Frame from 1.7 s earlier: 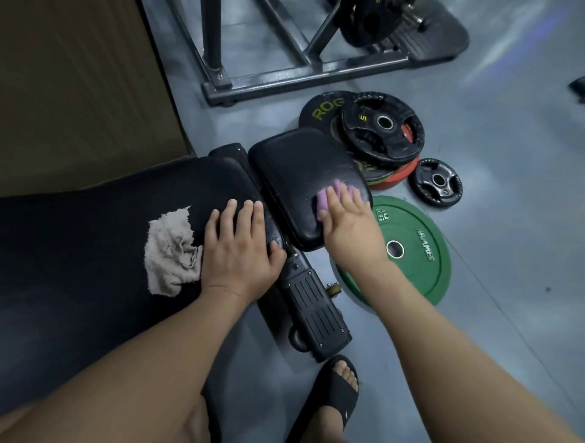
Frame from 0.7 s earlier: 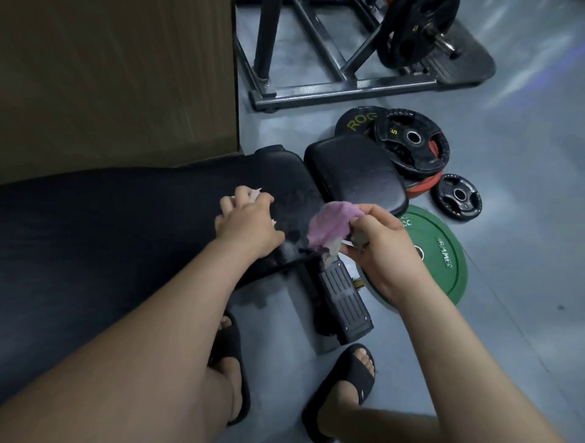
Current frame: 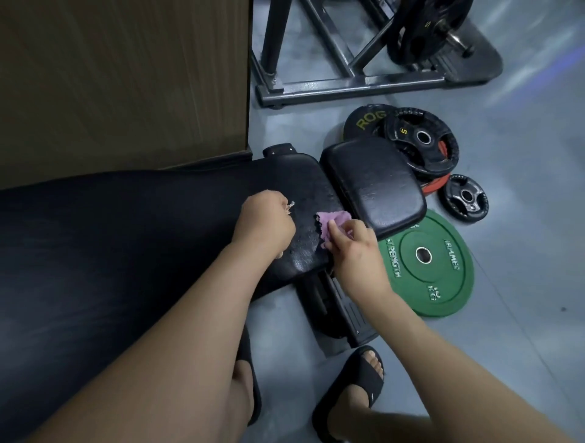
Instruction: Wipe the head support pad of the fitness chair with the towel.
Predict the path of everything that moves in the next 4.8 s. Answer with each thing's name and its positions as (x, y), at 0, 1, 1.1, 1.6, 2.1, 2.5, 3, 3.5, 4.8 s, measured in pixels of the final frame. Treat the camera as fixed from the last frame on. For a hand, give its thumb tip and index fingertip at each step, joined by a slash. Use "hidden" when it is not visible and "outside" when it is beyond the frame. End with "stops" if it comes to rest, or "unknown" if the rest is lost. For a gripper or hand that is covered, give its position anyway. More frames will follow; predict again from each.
pale gray cloth: (289, 208) (279, 217) (278, 217) (249, 214) (218, 219) (227, 227) (245, 239) (215, 240) outside
purple and gray towel: (332, 226) (317, 186) (295, 203) (276, 237) (263, 255) (239, 252) (267, 272) (294, 238) (186, 325)
left hand: (272, 216)/(287, 213) (260, 186)/(272, 184) (259, 184)/(270, 183) (232, 185)/(243, 184) (200, 189)/(214, 190) (206, 190)/(219, 190) (241, 203)/(250, 209) (204, 197)/(216, 209) outside
right hand: (334, 244)/(335, 224) (327, 207)/(323, 184) (304, 226)/(297, 210) (293, 254)/(267, 243) (282, 264)/(257, 253) (263, 264)/(237, 254) (291, 283)/(265, 260) (315, 261)/(295, 244) (212, 317)/(192, 308)

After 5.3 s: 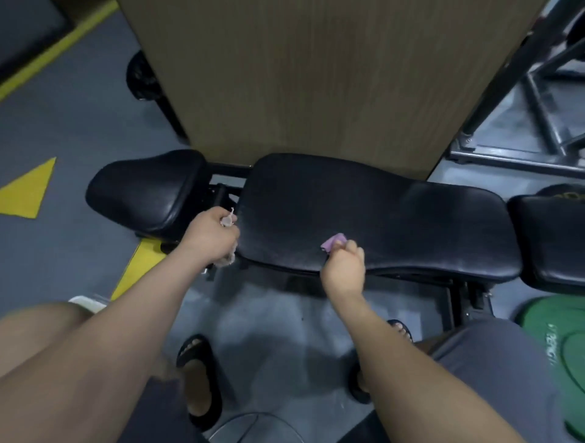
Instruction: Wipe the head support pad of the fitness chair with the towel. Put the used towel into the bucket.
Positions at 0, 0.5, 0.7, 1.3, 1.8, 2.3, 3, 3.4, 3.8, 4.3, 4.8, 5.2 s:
pale gray cloth: (228, 243) (87, 302) (6, 320) outside outside outside outside outside outside outside (82, 332) (91, 331)
purple and gray towel: (334, 243) (169, 277) (77, 285) outside outside outside outside outside (15, 347) (46, 331) (124, 348) (140, 348)
left hand: (232, 228)/(239, 222) (92, 260)/(89, 272) (36, 278)/(36, 282) outside outside outside outside outside outside outside (54, 327)/(61, 326) (76, 326)/(80, 317)
right hand: (340, 259)/(329, 251) (173, 256)/(170, 264) (77, 262)/(77, 269) outside outside outside outside outside outside (24, 321)/(22, 327) (114, 325)/(119, 334) (128, 330)/(137, 344)

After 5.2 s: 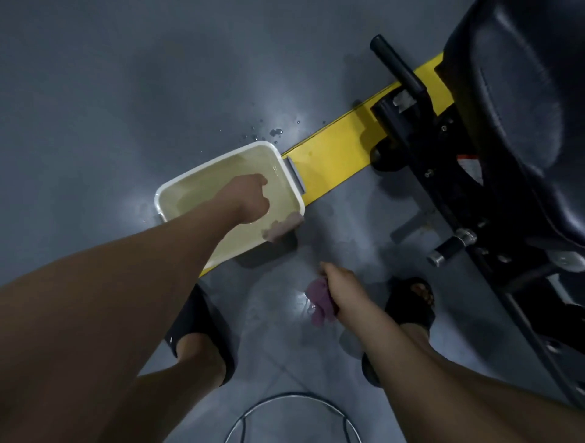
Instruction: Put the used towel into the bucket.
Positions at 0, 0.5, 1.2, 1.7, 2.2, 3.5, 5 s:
purple and gray towel: (320, 300) (243, 287) (228, 291) (226, 293) (206, 294) (217, 282) (226, 266)
left hand: (263, 197)/(265, 179) (230, 277)/(237, 277) (194, 276)/(212, 289) (191, 275)/(192, 286) (163, 269)/(178, 274) (157, 271)/(169, 268) (204, 261)/(216, 252)
right hand: (319, 264)/(313, 284) (251, 281)/(249, 263) (245, 261)/(262, 295) (261, 283)/(261, 264) (256, 280)/(250, 280) (260, 298)/(249, 303) (234, 276)/(230, 274)

